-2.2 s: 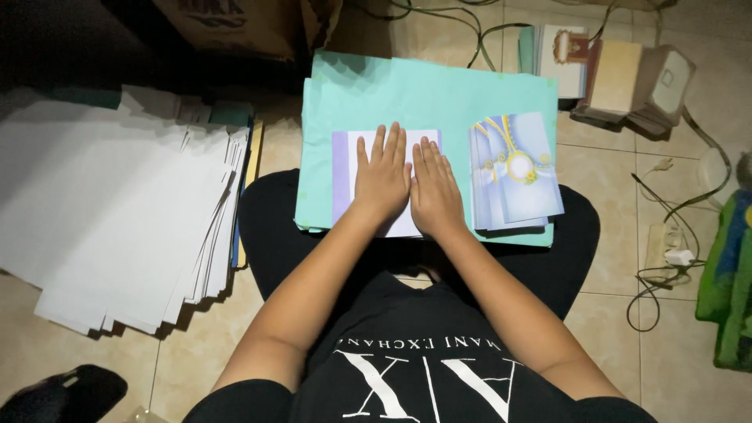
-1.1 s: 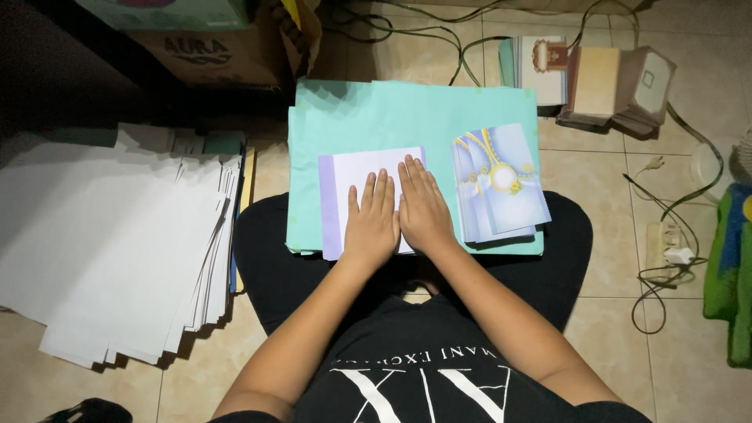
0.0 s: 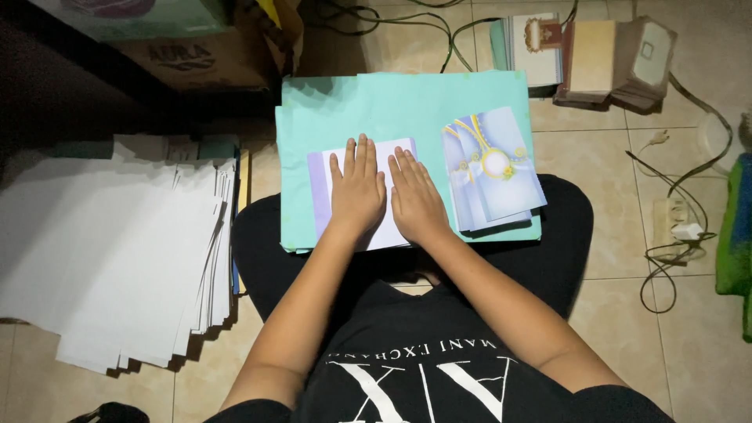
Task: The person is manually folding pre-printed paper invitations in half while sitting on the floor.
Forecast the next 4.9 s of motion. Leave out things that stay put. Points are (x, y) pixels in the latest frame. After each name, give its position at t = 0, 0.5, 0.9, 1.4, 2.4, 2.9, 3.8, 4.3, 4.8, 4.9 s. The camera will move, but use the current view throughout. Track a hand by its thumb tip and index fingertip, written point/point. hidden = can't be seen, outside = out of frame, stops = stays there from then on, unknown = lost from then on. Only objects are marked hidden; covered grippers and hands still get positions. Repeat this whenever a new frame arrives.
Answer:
purple and gold invitation card: (495, 165) (495, 165) (500, 163) (376, 191) (368, 196) stops
left hand: (380, 173)/(370, 144) (374, 198)/(368, 167) (374, 197)/(368, 168) (346, 197)/(338, 183) (348, 197)/(326, 173) (360, 199)/(333, 172) (356, 199)/(335, 172) (378, 181)/(364, 151) (389, 223)/(384, 189) (388, 207)/(382, 174)
right hand: (396, 188)/(391, 158) (430, 194)/(438, 159) (502, 193)/(547, 166) (355, 267)/(356, 237) (385, 252)/(399, 192) (375, 239)/(383, 194) (373, 185)/(364, 156) (402, 189)/(389, 162) stops

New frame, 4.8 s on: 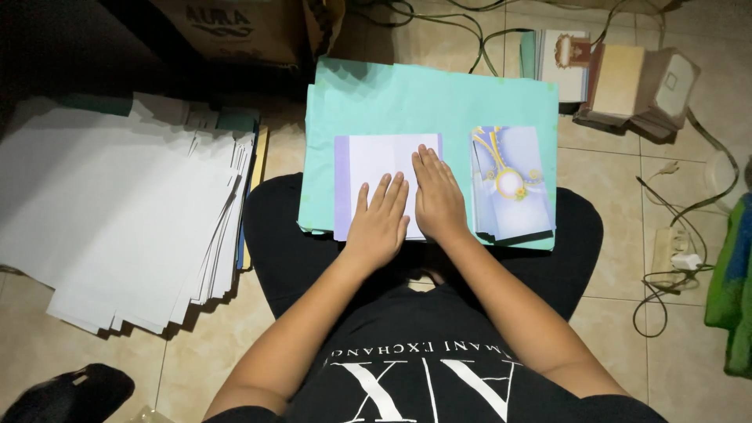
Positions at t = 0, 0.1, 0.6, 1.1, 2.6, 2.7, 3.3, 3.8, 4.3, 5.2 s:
left hand: (407, 216)/(406, 183) (407, 201)/(405, 167) (411, 207)/(411, 175) (412, 175)/(405, 143) (381, 176)/(374, 145) (381, 176)/(373, 145) (407, 197)/(408, 167) (406, 186)/(401, 155) (381, 182)/(371, 154) (388, 184)/(372, 155)
right hand: (424, 183)/(413, 157) (423, 184)/(413, 156) (423, 182)/(414, 157) (422, 181)/(415, 157) (391, 191)/(381, 159) (397, 176)/(395, 144) (415, 167)/(425, 137) (416, 167)/(425, 138) (389, 187)/(376, 162) (411, 194)/(426, 162)

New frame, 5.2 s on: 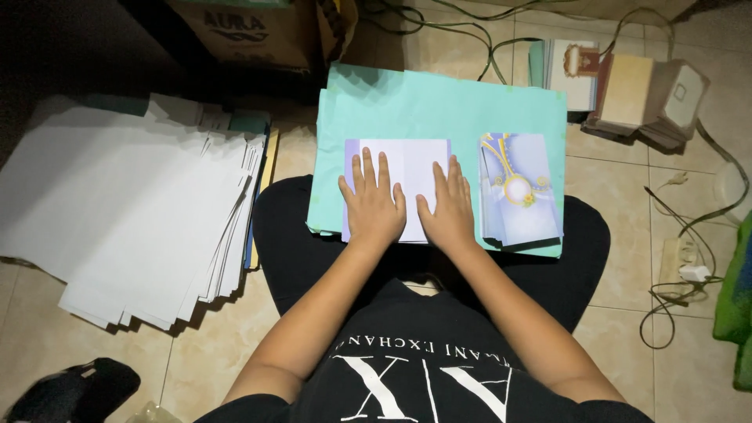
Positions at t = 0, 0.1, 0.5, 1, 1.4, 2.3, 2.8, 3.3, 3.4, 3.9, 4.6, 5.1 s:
left hand: (397, 185)/(382, 157) (397, 185)/(381, 156) (399, 187)/(382, 156) (399, 186)/(382, 156) (399, 187)/(383, 157) (373, 174)/(319, 146) (369, 169)/(320, 146) (360, 166)/(326, 149) (359, 166)/(329, 150) (347, 164)/(327, 152) (361, 179)/(342, 158) (365, 173)/(344, 156)
right hand: (419, 196)/(435, 165) (423, 197)/(440, 165) (423, 195)/(433, 167) (422, 196)/(433, 167) (422, 198)/(431, 170) (527, 178)/(549, 171) (533, 177)/(555, 168) (537, 185)/(556, 161) (523, 193)/(552, 164) (507, 208)/(550, 172) (499, 212)/(555, 193) (536, 206)/(563, 184)

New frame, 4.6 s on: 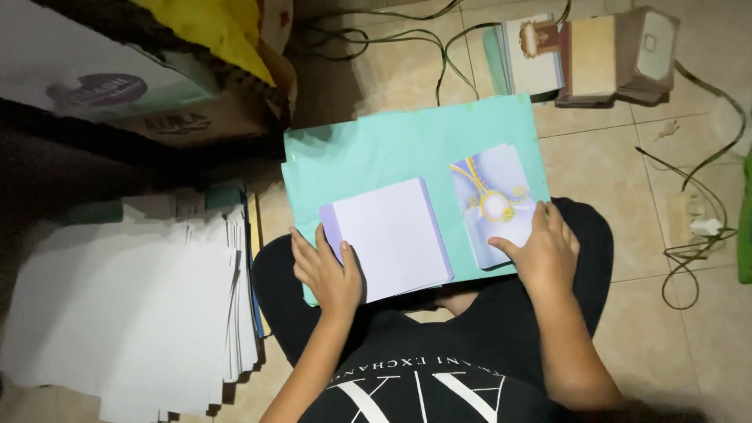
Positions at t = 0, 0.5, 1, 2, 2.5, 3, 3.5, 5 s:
purple and gold invitation card: (496, 204) (501, 198) (509, 197) (497, 205) (491, 217) (388, 246) stops
left hand: (345, 243)/(321, 225) (348, 237)/(322, 223) (345, 238)/(322, 223) (348, 238)/(323, 222) (361, 247)/(352, 232) (349, 246)/(333, 232) (350, 248)/(327, 228) (377, 250)/(350, 225)
right hand: (490, 238)/(543, 204) (526, 224)/(548, 197) (543, 208)/(556, 196) (499, 233)/(545, 204) (477, 246)/(479, 243) (395, 304)/(399, 256) (415, 299)/(421, 233) (406, 253)/(388, 228)

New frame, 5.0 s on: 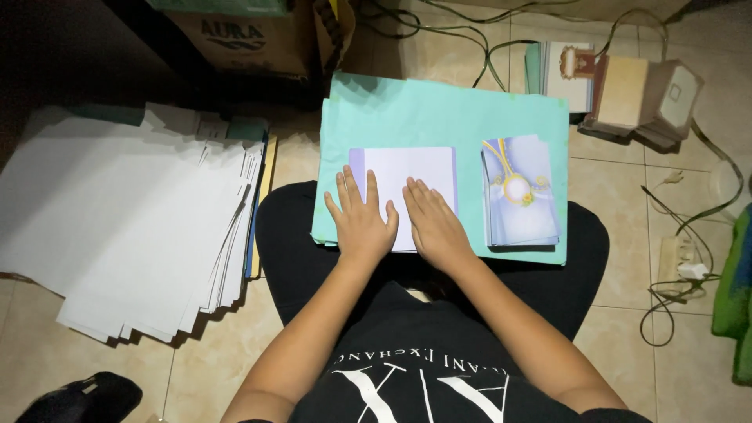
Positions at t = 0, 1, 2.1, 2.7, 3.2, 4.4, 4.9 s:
left hand: (390, 203)/(369, 175) (417, 193)/(414, 162) (406, 193)/(401, 164) (396, 195)/(393, 161) (395, 194)/(389, 160) (393, 192)/(385, 160) (413, 203)/(401, 169)
right hand: (415, 215)/(403, 188) (430, 191)/(427, 163) (427, 192)/(429, 164) (416, 190)/(408, 162) (409, 185)/(408, 155) (405, 189)/(399, 160) (426, 190)/(427, 161)

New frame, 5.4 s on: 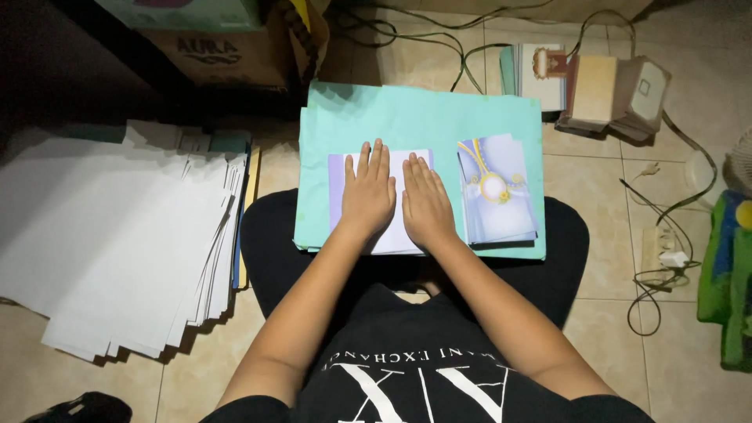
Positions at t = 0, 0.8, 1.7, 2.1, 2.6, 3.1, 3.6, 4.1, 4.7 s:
left hand: (392, 179)/(385, 151) (379, 199)/(369, 169) (379, 199)/(370, 168) (379, 199)/(370, 169) (391, 188)/(379, 160) (396, 216)/(396, 185) (394, 186)/(389, 156) (379, 200)/(372, 169) (379, 198)/(372, 168)
right hand: (406, 191)/(406, 162) (392, 187)/(388, 158) (390, 214)/(386, 182) (385, 183)/(381, 155) (405, 190)/(399, 164) (410, 191)/(398, 166) (408, 191)/(399, 167) (391, 192)/(384, 163) (389, 212)/(381, 181)

